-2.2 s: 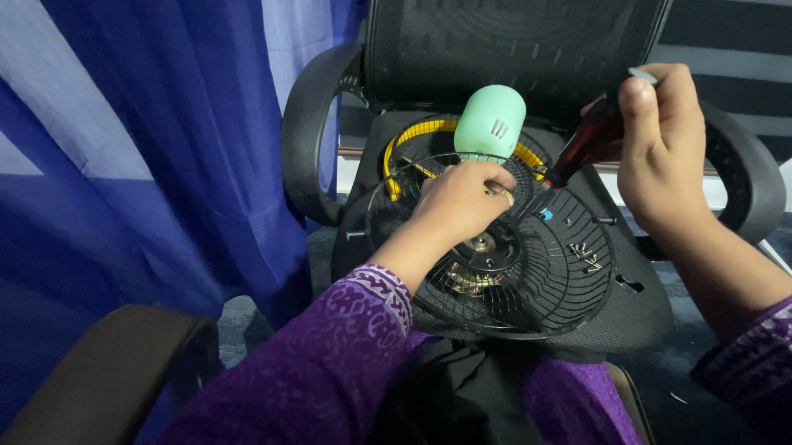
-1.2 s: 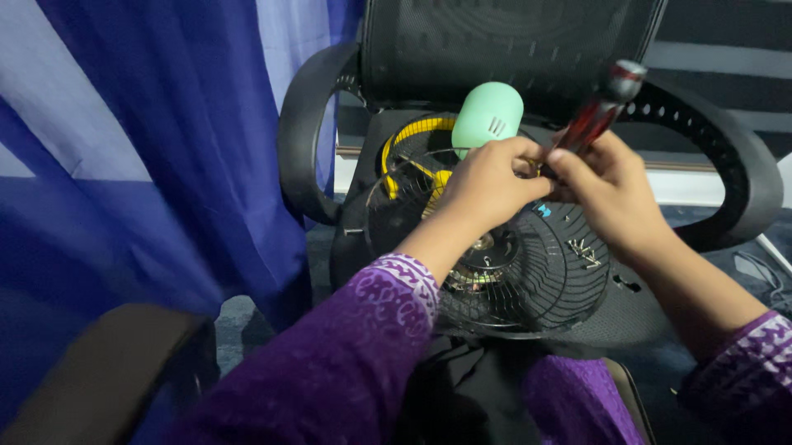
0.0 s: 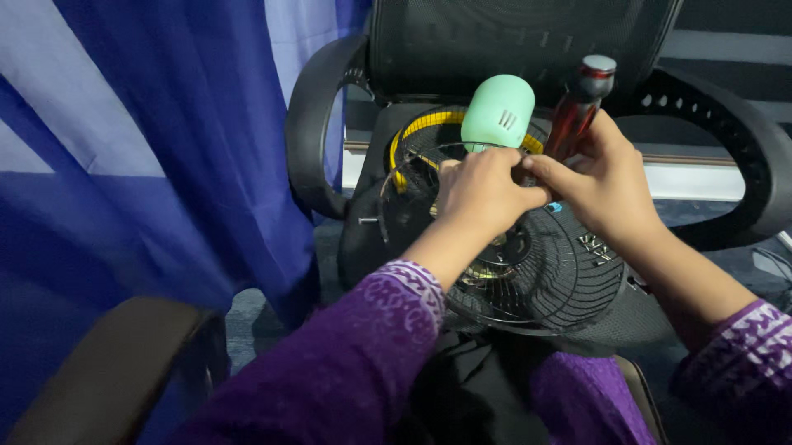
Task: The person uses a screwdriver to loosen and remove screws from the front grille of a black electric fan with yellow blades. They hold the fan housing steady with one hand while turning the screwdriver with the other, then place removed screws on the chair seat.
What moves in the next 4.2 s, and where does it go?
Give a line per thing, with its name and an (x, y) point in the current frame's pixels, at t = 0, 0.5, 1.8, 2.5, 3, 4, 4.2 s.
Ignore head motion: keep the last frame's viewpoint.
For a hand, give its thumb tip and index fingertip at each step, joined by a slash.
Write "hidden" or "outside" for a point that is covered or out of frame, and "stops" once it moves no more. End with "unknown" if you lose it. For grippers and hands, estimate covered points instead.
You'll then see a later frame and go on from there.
red and black screwdriver: (559, 143) (574, 137) (583, 141) (578, 139) (569, 139) stops
left hand: (545, 193)/(524, 174) (554, 181)/(539, 174) (561, 177)/(545, 162) (564, 182)/(542, 159) (559, 177)/(538, 164) (557, 179)/(538, 159) (561, 174)/(544, 158)
right hand: (532, 159)/(549, 124) (561, 164)/(555, 143) (551, 155)/(572, 144) (555, 153)/(579, 138) (555, 155)/(554, 139) (545, 157)/(570, 136) (563, 156)/(569, 129)

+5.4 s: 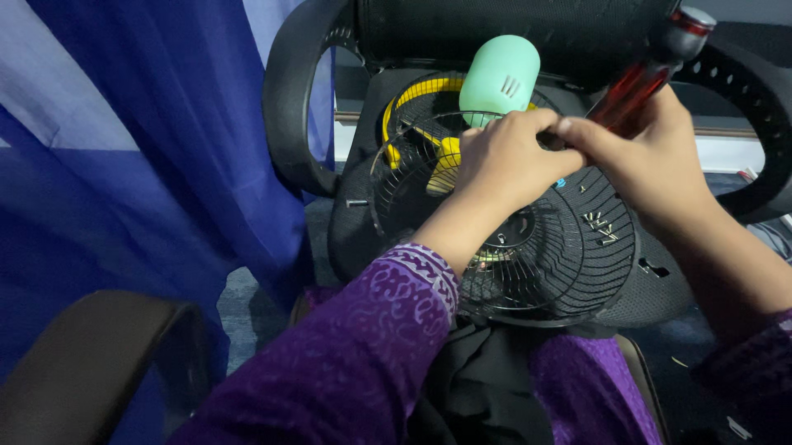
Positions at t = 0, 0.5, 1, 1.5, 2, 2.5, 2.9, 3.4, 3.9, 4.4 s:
red and black screwdriver: (610, 111) (613, 108) (602, 90) (577, 97) (581, 97) (615, 106) (620, 107) (600, 106) (622, 100) (629, 100)
left hand: (584, 155)/(567, 134) (592, 158)/(559, 133) (591, 146)/(562, 117) (580, 137)/(546, 118) (568, 146)/(547, 126) (586, 148)/(575, 149) (596, 158)/(566, 139) (584, 158)/(554, 131) (593, 147)/(590, 126) (584, 154)/(584, 150)
right hand: (567, 125)/(597, 97) (577, 120)/(602, 101) (580, 107)/(595, 90) (570, 108)/(579, 85) (572, 110)/(578, 87) (603, 120)/(606, 80) (578, 119)/(601, 101) (571, 120)/(587, 100) (590, 110)/(613, 96) (597, 106)/(618, 92)

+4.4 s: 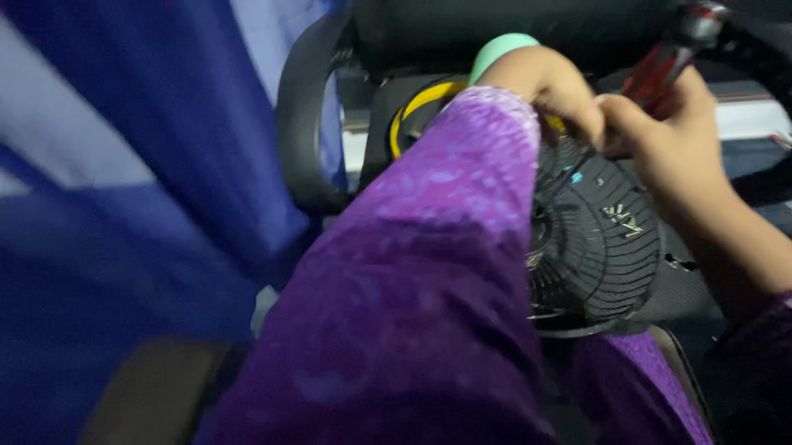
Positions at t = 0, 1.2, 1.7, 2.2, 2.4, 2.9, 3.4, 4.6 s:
red and black screwdriver: (637, 96) (584, 101) (604, 103) (623, 124) (622, 131) (648, 164) (589, 191) (571, 194)
black wire fan grille with motor: (535, 227) (535, 227) (535, 227) (535, 227) (496, 236) (506, 239) (511, 240) (511, 235)
left hand: (592, 155)/(592, 148) (579, 149)/(553, 135) (559, 161)/(545, 142) (519, 206)/(501, 174) (502, 230)/(481, 192) (536, 252)/(521, 235) (535, 269)/(517, 233) (538, 272)/(515, 226)
right hand: (603, 106)/(624, 89) (565, 113)/(581, 85) (583, 122)/(598, 102) (574, 139)/(594, 127) (569, 137)/(599, 136) (645, 131)/(636, 145) (572, 170)/(561, 188) (552, 185)/(550, 197)

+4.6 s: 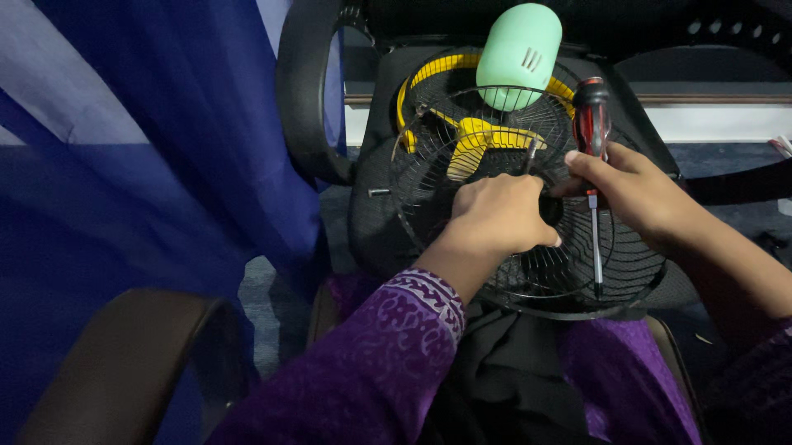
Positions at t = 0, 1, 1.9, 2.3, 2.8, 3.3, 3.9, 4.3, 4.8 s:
red and black screwdriver: (592, 167) (585, 167) (605, 153) (605, 102) (618, 103) (586, 84) (531, 75) (524, 68) (533, 68)
left hand: (555, 244)/(532, 199) (553, 243)/(530, 198) (550, 237)/(535, 212) (467, 205)/(471, 177) (484, 204)/(488, 193) (469, 197)/(488, 191) (526, 139)/(496, 109) (514, 115)/(522, 97) (521, 116)/(510, 92)
right hand: (574, 157)/(569, 171) (569, 163)/(562, 173) (595, 129)/(585, 157) (603, 100)/(580, 116) (619, 87)/(609, 81) (586, 73)/(579, 62) (496, 95)/(520, 75) (530, 66)/(512, 48) (512, 86)/(515, 67)

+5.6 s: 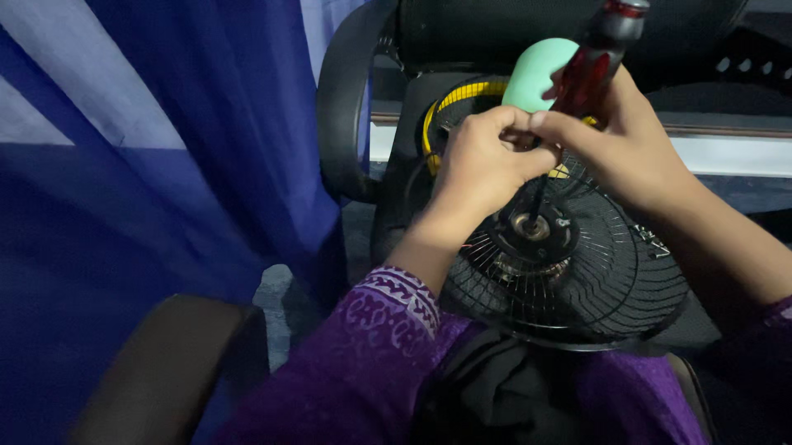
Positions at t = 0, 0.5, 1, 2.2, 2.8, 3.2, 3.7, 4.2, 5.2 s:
red and black screwdriver: (569, 106) (541, 101) (525, 101) (538, 100) (538, 108) (523, 106) (544, 110) (560, 109) (556, 120)
left hand: (553, 154)/(543, 130) (531, 145)/(516, 129) (524, 147)/(521, 139) (528, 148)/(528, 128) (535, 151)/(518, 127) (528, 148)/(513, 120) (545, 160)/(523, 143) (544, 157)/(528, 139) (543, 163)/(531, 140)
right hand: (537, 121)/(554, 77) (519, 120)/(535, 87) (527, 113)/(520, 84) (538, 111)/(523, 88) (513, 131)/(526, 94) (519, 130)/(515, 105) (537, 131)/(526, 92) (528, 124)/(534, 90) (512, 139)/(532, 85)

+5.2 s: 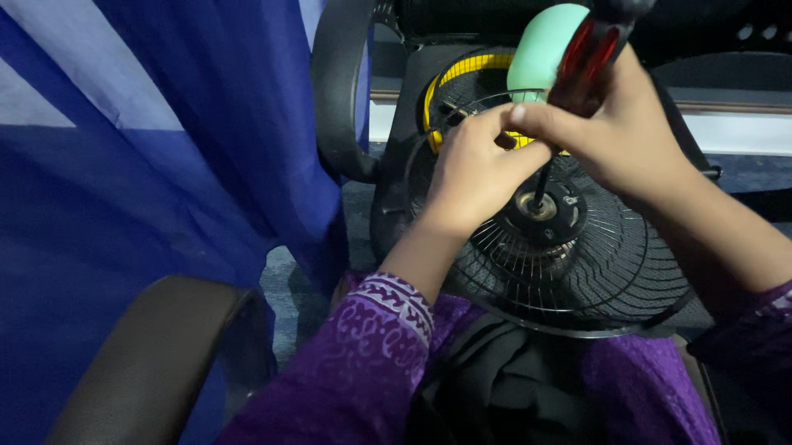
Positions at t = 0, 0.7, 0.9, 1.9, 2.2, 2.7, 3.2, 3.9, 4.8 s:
red and black screwdriver: (572, 94) (543, 84) (553, 82) (546, 84) (551, 85) (528, 89) (538, 90) (548, 87) (511, 87)
left hand: (557, 142)/(543, 117) (544, 135)/(506, 118) (548, 134)/(524, 126) (533, 140)/(515, 126) (542, 137)/(529, 113) (527, 143)/(498, 110) (535, 152)/(527, 131) (529, 143)/(514, 119) (527, 132)/(491, 117)
right hand: (524, 116)/(547, 55) (518, 98)/(522, 79) (514, 99)/(530, 70) (515, 112)/(533, 71) (532, 106)/(524, 80) (490, 111)/(524, 86) (513, 119)/(503, 68) (501, 109)/(525, 86) (498, 104)/(530, 73)

